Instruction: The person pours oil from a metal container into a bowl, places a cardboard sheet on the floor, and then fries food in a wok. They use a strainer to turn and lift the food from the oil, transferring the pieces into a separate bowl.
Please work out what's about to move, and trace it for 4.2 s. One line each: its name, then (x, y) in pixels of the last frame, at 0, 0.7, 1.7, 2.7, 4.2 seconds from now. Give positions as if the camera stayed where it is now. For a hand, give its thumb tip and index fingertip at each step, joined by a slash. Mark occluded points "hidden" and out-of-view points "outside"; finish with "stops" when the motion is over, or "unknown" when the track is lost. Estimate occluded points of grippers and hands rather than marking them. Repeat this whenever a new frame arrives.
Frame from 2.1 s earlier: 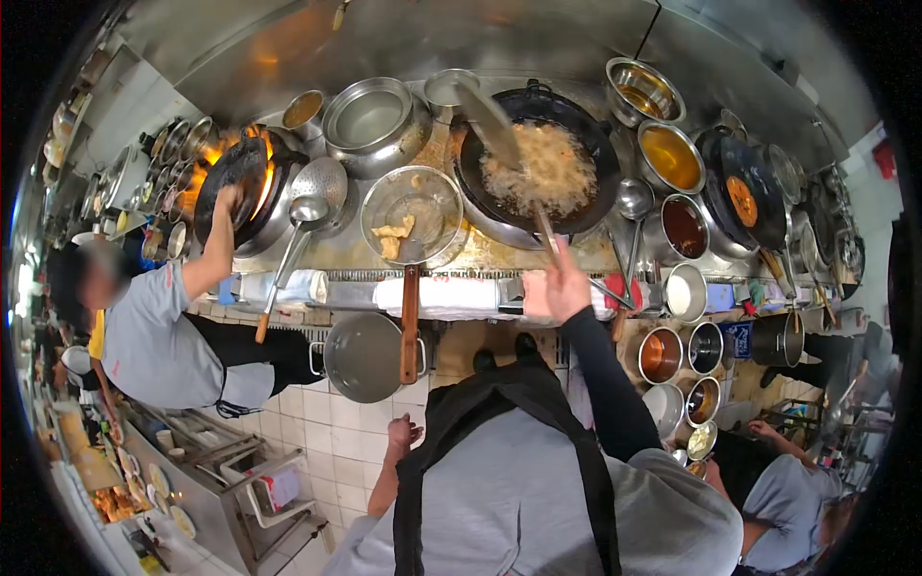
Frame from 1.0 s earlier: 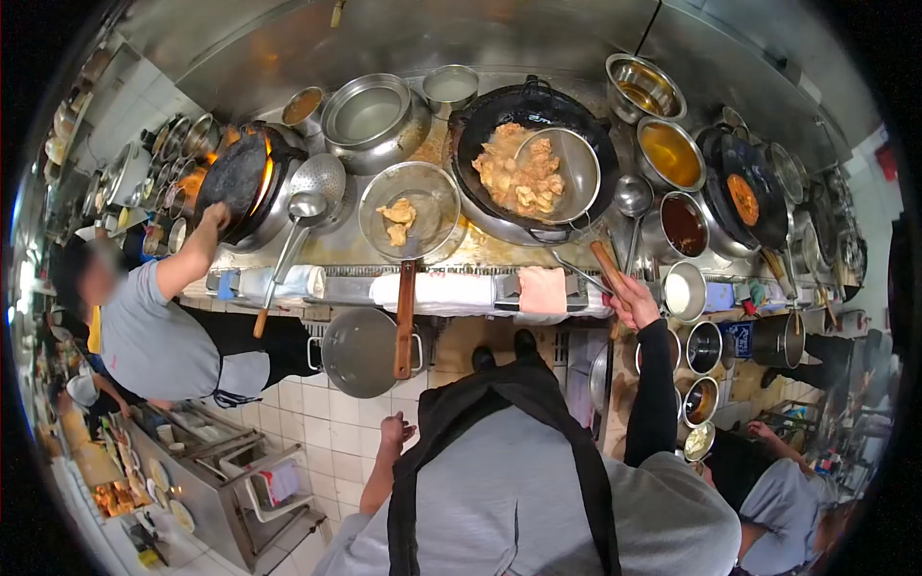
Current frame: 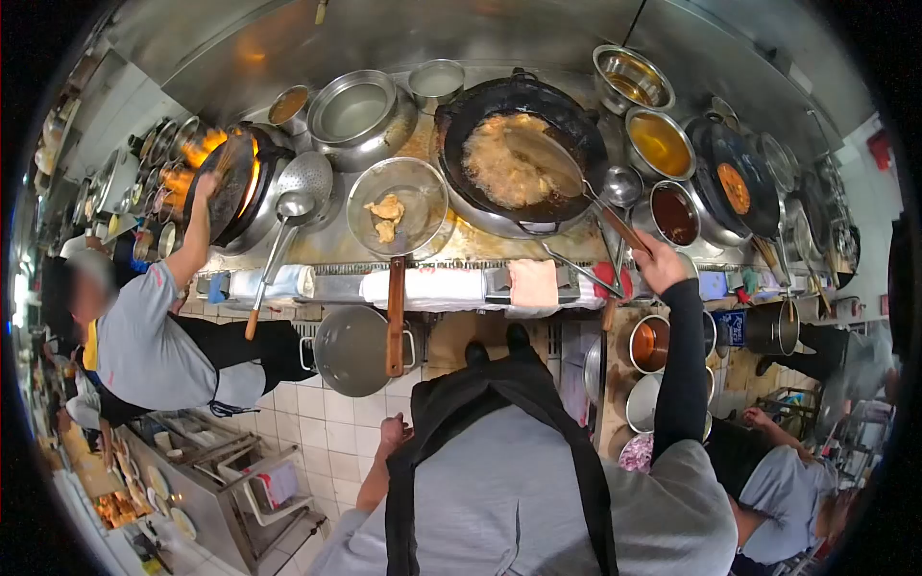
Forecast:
small mesh skimmer with wooden handle: (543, 160) (525, 156) (491, 122) (504, 135) (503, 143)
large batch of battered meat pieces: (507, 161) (482, 163) (523, 158) stops
right hand: (640, 249)/(638, 223) (610, 245)/(602, 234) (541, 269)/(547, 237) (556, 258)/(561, 232) (556, 257)/(553, 242)

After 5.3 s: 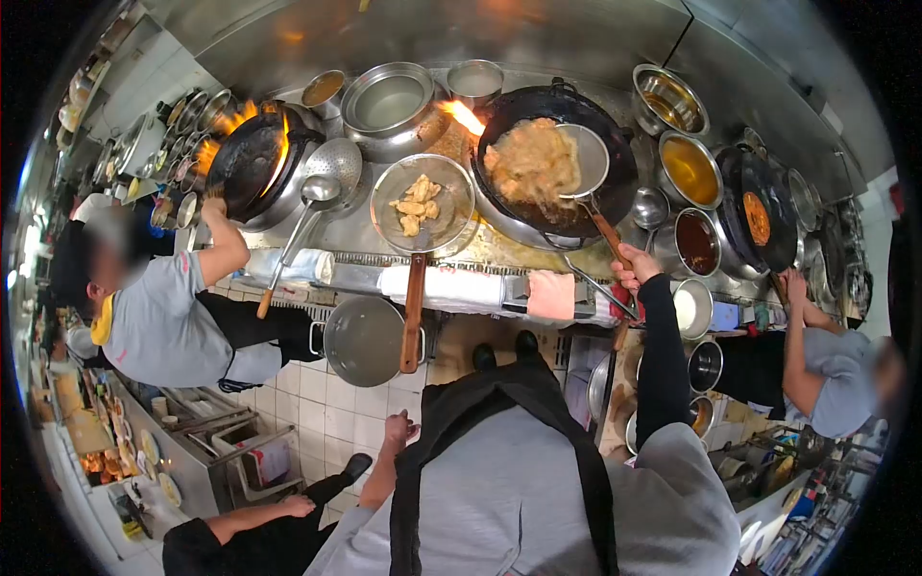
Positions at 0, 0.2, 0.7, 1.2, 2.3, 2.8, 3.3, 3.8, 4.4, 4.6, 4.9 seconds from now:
small mesh skimmer with wooden handle: (575, 160) (560, 161) (590, 162) (602, 155) (583, 178) (562, 178) (568, 175) (565, 132) (595, 150) (575, 148) (552, 139)
large batch of battered meat pieces: (530, 161) (524, 167) (539, 176) (534, 173) (540, 174) (526, 178) (536, 179) (540, 174) (540, 174) (535, 172) (523, 174)
right hand: (624, 246)/(618, 247) (618, 255)/(611, 253) (639, 281)/(640, 268) (639, 277)/(634, 266) (614, 274)/(611, 274) (620, 287)/(612, 277) (614, 296)/(612, 282) (605, 264)/(612, 246) (623, 249)/(624, 239) (611, 241)/(608, 233) (608, 251)/(607, 235)

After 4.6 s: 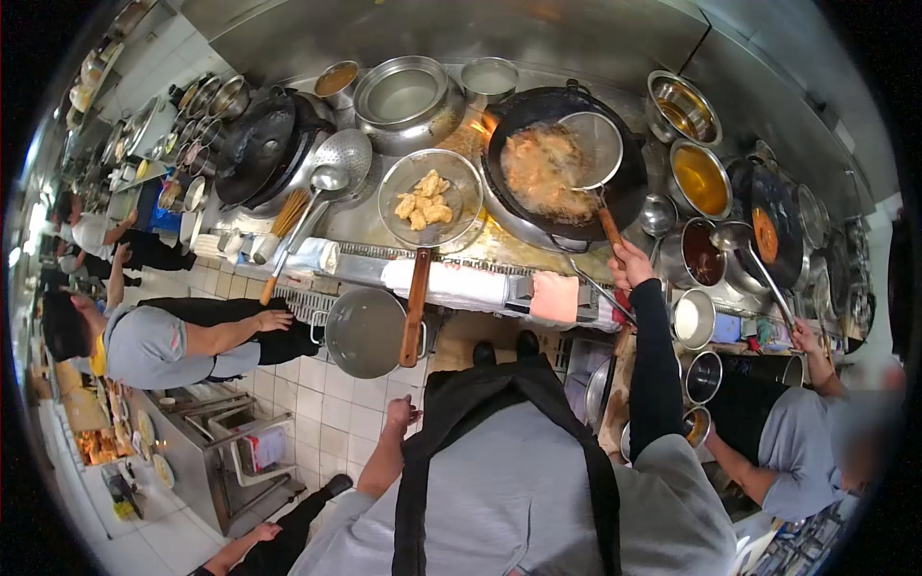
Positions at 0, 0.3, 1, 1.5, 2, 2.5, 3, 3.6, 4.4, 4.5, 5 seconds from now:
small mesh skimmer with wooden handle: (586, 151) (563, 141) (627, 153) (561, 138) (487, 52) (421, 100) (420, 196) (419, 173) (402, 200) (404, 188) (579, 183)
large mesh strainer with flat wooden handle: (431, 197) (431, 197) (431, 197) (431, 197) (431, 197) (431, 197) (429, 202) (409, 202) (394, 200) (399, 192) (426, 200)
small batch of golden fried pieces: (424, 202) (424, 202) (424, 202) (424, 202) (424, 202) (424, 202) (420, 212) (409, 209) (407, 201) (400, 192) (543, 165)
large batch of battered meat pieces: (545, 173) (533, 175) (565, 178) stops
left hand: (409, 396)/(411, 402) (408, 394)/(411, 400) (404, 393)/(408, 400) (400, 396)/(405, 406) (406, 415)/(401, 411) (400, 404)/(404, 410) (399, 311)/(417, 313) (407, 324)/(408, 330) (380, 339)/(386, 335) (389, 331)/(393, 330) (407, 307)/(401, 300)
right hand: (618, 246)/(615, 237) (613, 256)/(614, 240) (642, 246)/(643, 241) (612, 228)/(604, 225) (541, 187)/(549, 167) (494, 208)/(500, 179) (497, 300)/(497, 264) (505, 291)/(508, 259) (486, 308)/(482, 307) (487, 306)/(479, 304) (578, 334)/(570, 321)

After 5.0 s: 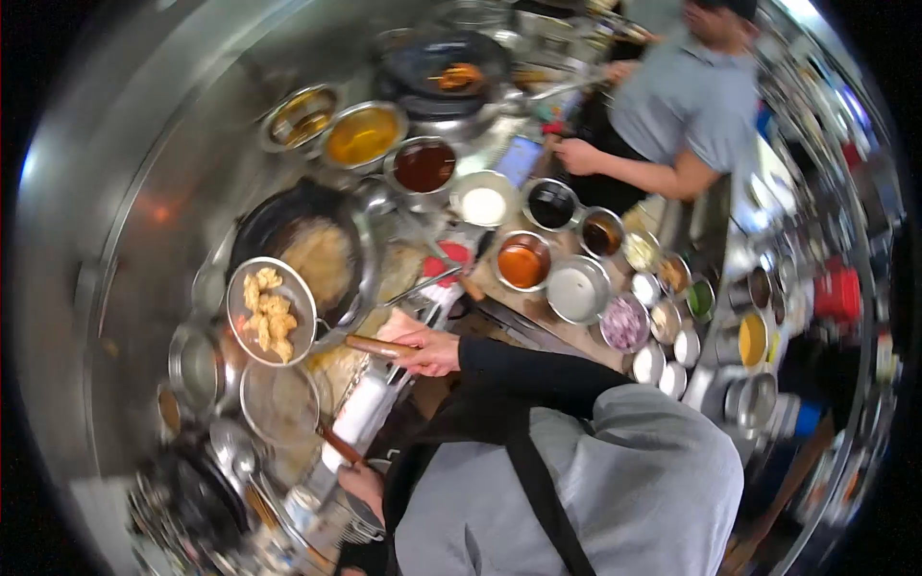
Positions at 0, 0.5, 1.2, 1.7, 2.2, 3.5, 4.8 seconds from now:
small mesh skimmer with wooden handle: (271, 311) (331, 260) (378, 83) (425, 29) (304, 175) (245, 312) (263, 255)
small batch of golden fried pieces: (268, 312) (342, 258) (369, 76) (410, 66) (409, 81) stops
large batch of battered meat pieces: (317, 259) (317, 259) (317, 259) (317, 259) (317, 259) (296, 306) (298, 274)
left hand: (354, 463)/(346, 464) (359, 407)/(354, 413) (411, 456)/(412, 462) (430, 461)/(434, 465) (440, 474)/(444, 475) (447, 493)/(450, 494) (469, 498)/(470, 498)
right hand: (400, 362)/(391, 360) (440, 349)/(427, 337) (453, 159)/(452, 156) (439, 105)/(445, 94) (391, 231)/(386, 222) (355, 324)/(329, 299) (362, 279)/(340, 256)

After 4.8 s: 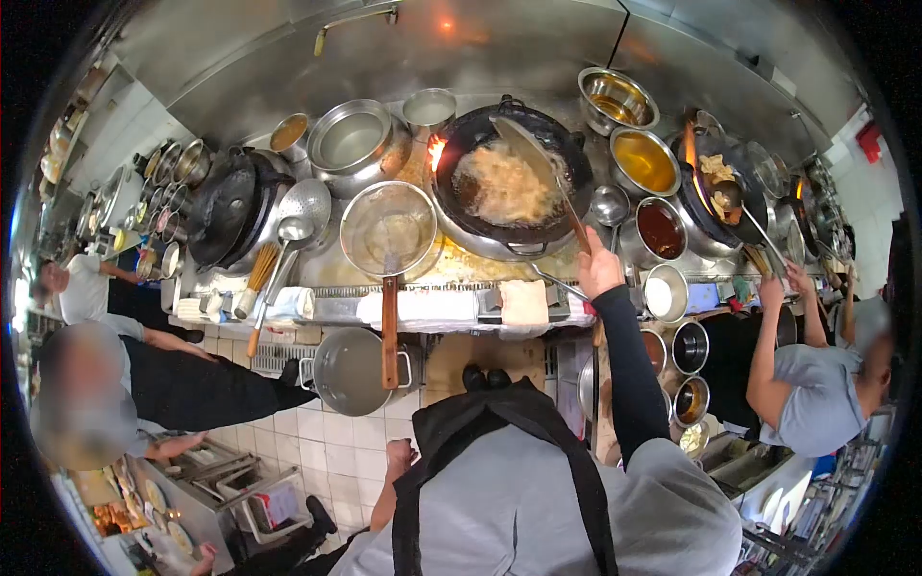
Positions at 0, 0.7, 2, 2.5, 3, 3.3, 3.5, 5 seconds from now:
small mesh skimmer with wooden handle: (524, 151) (504, 132) (391, 186) (401, 248) stops
left hand: (410, 444)/(410, 445) (421, 480)/(421, 484) (428, 504)/(423, 501) (409, 493)/(409, 494) (436, 509)/(436, 511) (440, 500)/(441, 502) stops
right hand: (586, 256)/(591, 226) (560, 249)/(566, 224) (426, 290)/(433, 268) (523, 351)/(531, 346) (549, 349)/(555, 341) (558, 348)/(566, 336) stops

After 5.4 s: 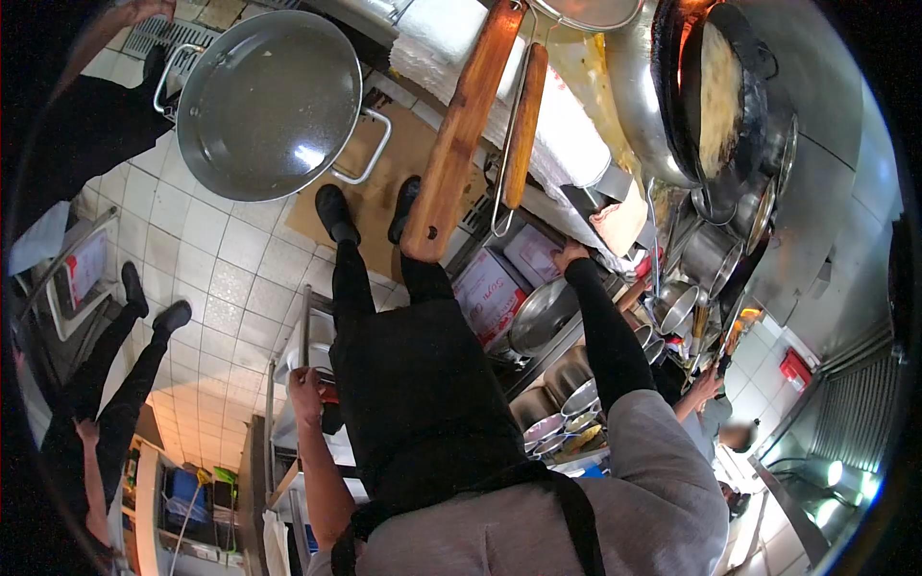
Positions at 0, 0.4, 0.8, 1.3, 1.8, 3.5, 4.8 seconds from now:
small mesh skimmer with wooden handle: (586, 7) (586, 7) (586, 7) (586, 7) (586, 7) (782, 195) (777, 130)
left hand: (312, 370)/(311, 369) (314, 370)/(314, 370) (314, 369)/(314, 369) (312, 369)/(312, 368) (310, 367)/(310, 368) (293, 321)/(287, 325) (324, 341)/(316, 331)
right hand: (551, 251)/(569, 233) (552, 251)/(570, 237) (551, 253)/(570, 241) (553, 251)/(571, 236) (550, 236)/(562, 224) (747, 312)/(763, 304) (730, 306)/(749, 290)

